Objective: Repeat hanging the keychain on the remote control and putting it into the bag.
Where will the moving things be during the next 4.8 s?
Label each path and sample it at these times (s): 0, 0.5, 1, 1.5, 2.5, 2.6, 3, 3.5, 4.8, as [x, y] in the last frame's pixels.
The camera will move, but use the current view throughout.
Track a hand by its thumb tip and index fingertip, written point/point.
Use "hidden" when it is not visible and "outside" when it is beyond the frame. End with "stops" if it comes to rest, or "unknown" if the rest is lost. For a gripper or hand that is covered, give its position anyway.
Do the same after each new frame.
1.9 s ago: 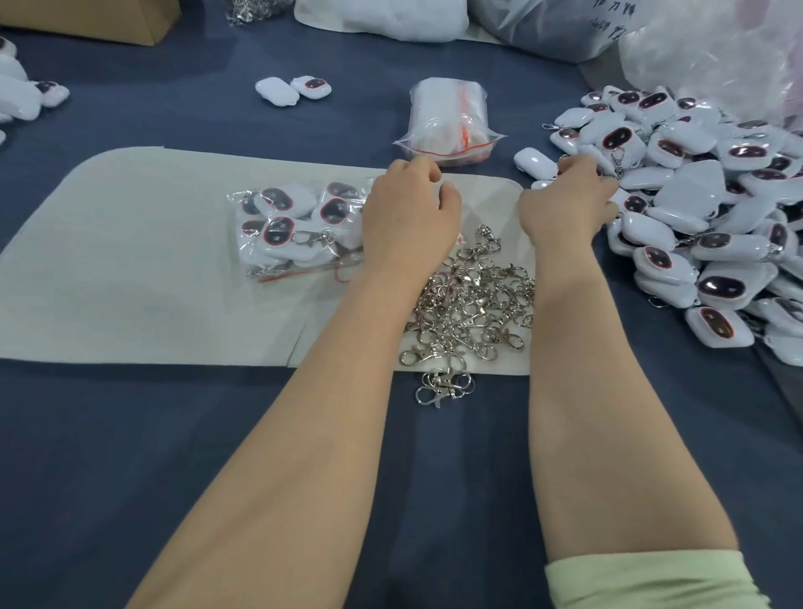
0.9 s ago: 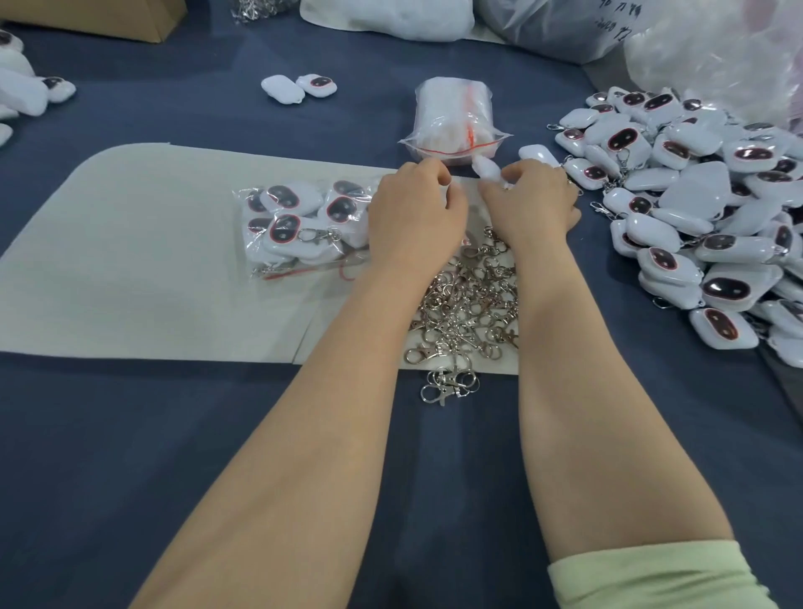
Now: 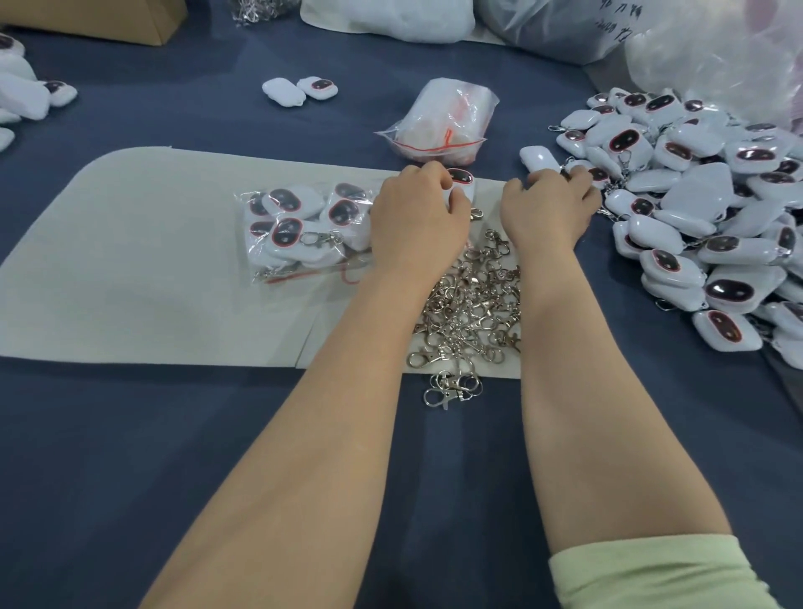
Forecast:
white remote with keychain: [460, 185] [461, 184] [460, 185] [462, 185] [477, 223] [477, 223] hidden hidden hidden
white remote with keychain: [540, 159] [540, 159] [540, 167] [527, 165] [494, 126] [480, 140] [469, 153] stops
left hand: [454, 183]/[448, 179] [454, 182]/[448, 178] [454, 182]/[449, 178] [450, 184]/[448, 180] [439, 190]/[443, 171] stops
right hand: [522, 181]/[531, 179] [532, 183]/[551, 188] [545, 199]/[560, 190] [572, 124]/[568, 115] [482, 128]/[480, 119] [466, 130]/[463, 125] [450, 142]/[443, 150] [458, 146]/[444, 139] [455, 143]/[445, 135]

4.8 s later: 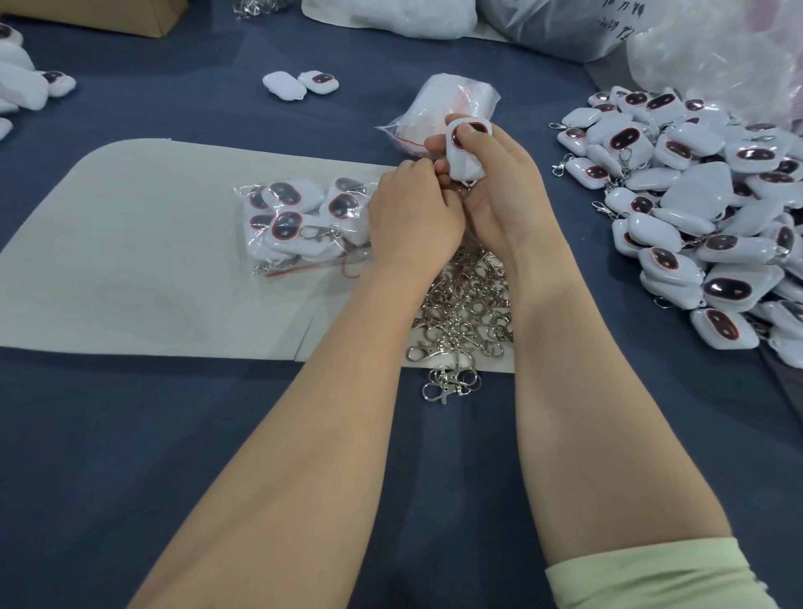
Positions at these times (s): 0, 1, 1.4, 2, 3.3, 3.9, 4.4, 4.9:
white remote with keychain: [467, 148] [446, 143] [439, 145] stops
left hand: [436, 184]/[434, 178] [431, 143]/[423, 137] [423, 137]/[426, 127] [419, 138]/[425, 127] [417, 133]/[415, 133] [419, 140]/[416, 137] [413, 135]/[418, 129] [404, 150]/[420, 127]
right hand: [456, 138]/[446, 129] [448, 139]/[426, 138] [436, 144]/[414, 141] [435, 148]/[417, 143] [447, 140]/[418, 132] [445, 138]/[419, 127] [434, 150]/[415, 138] [424, 153]/[416, 142]

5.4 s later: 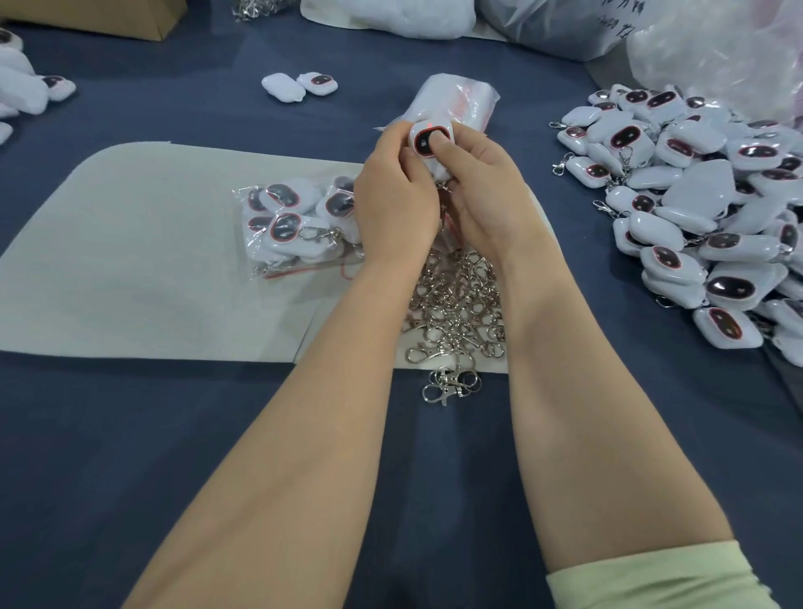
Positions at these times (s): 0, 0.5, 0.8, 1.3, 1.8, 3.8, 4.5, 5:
clear zip bag of white remotes: [310, 220] [310, 220] [310, 220] [310, 220] [310, 220] [310, 220] [319, 221] [336, 214]
white remote with keychain: hidden hidden hidden hidden hidden [465, 217] [473, 222] [483, 188]
white remote with keychain: [432, 146] [430, 146] [429, 146] [428, 143] [430, 144] [296, 129] [313, 132] [313, 132]
left hand: [403, 148]/[417, 127] [396, 160]/[417, 128] [398, 160]/[417, 128] [414, 143]/[418, 135] [415, 139]/[422, 130] [244, 124]/[245, 131] [396, 158]/[407, 136] [463, 199]/[464, 197]
right hand: [426, 146]/[409, 141] [429, 143]/[410, 141] [434, 143]/[407, 143] [434, 146]/[409, 135] [432, 148]/[407, 141] [326, 130]/[303, 119] [462, 199]/[473, 193] [482, 170]/[492, 152]

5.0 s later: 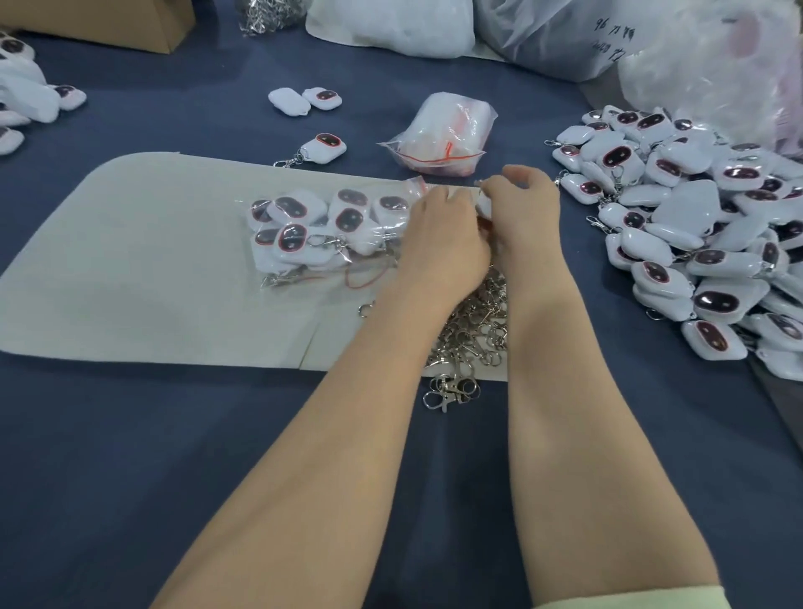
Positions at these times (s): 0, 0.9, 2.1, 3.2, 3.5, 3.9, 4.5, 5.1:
clear zip bag of white remotes: [341, 226] [323, 216] [336, 219] [370, 211] [371, 211] [373, 211] [386, 205] [387, 204]
left hand: [463, 213]/[464, 211] [426, 159]/[390, 146] [456, 173]/[414, 160] [199, 83]/[265, 109] [265, 76]/[311, 130] [338, 197]/[348, 176] [412, 239]/[363, 187] [397, 199]/[324, 163]
right hand: [482, 185]/[491, 169] [443, 200]/[438, 205] [450, 198]/[447, 212] [448, 191]/[443, 190] [449, 190]/[444, 190] [449, 191]/[442, 191] [461, 166]/[454, 165] [472, 166]/[466, 147]

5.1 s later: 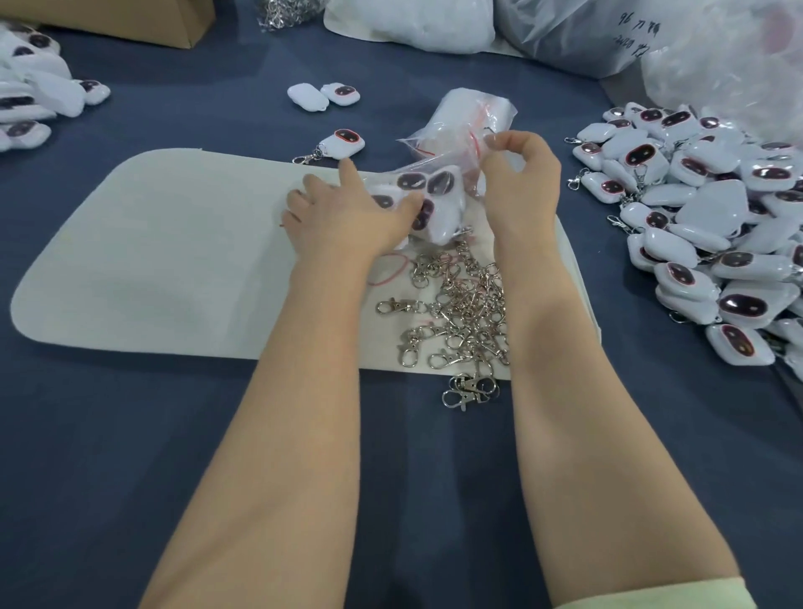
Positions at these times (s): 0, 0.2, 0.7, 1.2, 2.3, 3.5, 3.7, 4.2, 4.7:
clear zip bag of white remotes: [408, 201] [417, 205] [408, 208] [396, 207] [445, 204] [455, 208] [452, 209] [451, 198] [457, 199]
left hand: [416, 196]/[344, 159] [384, 192]/[357, 163] [385, 165]/[348, 149] [364, 181]/[346, 154] [424, 178]/[412, 198] [454, 203]/[377, 157] [438, 205]/[374, 148] [433, 184]/[418, 175] [423, 192]/[415, 171]
right hand: [493, 164]/[488, 144] [488, 174]/[481, 154] [490, 124]/[489, 183] [457, 175]/[460, 180] [525, 144]/[528, 149] [540, 148]/[542, 156] [539, 150]/[541, 155] [540, 146]/[542, 153] [549, 150]/[552, 159]

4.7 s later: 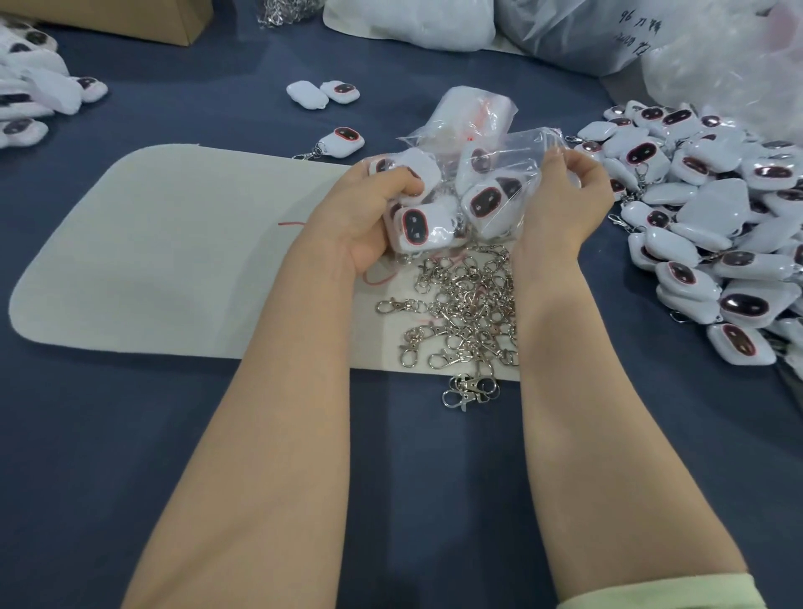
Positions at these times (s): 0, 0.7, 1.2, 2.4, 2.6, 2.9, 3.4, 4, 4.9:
clear zip bag of white remotes: [457, 197] [457, 199] [458, 200] [464, 201] [463, 198] [462, 200] [458, 200] [468, 201] [345, 213]
left hand: [423, 190]/[415, 169] [426, 175]/[428, 174] [443, 198]/[401, 171] [441, 192]/[412, 151] [470, 214]/[419, 161] [443, 205]/[417, 159] [468, 211]/[410, 146] [465, 198]/[470, 175] [422, 169]/[424, 177]
right hand: [550, 148]/[553, 157] [551, 150]/[552, 158] [555, 152]/[557, 159] [542, 159]/[548, 161] [542, 159]/[548, 161] [535, 158]/[540, 161] [521, 167]/[525, 168] [506, 177]/[506, 172] [441, 182]/[454, 149]

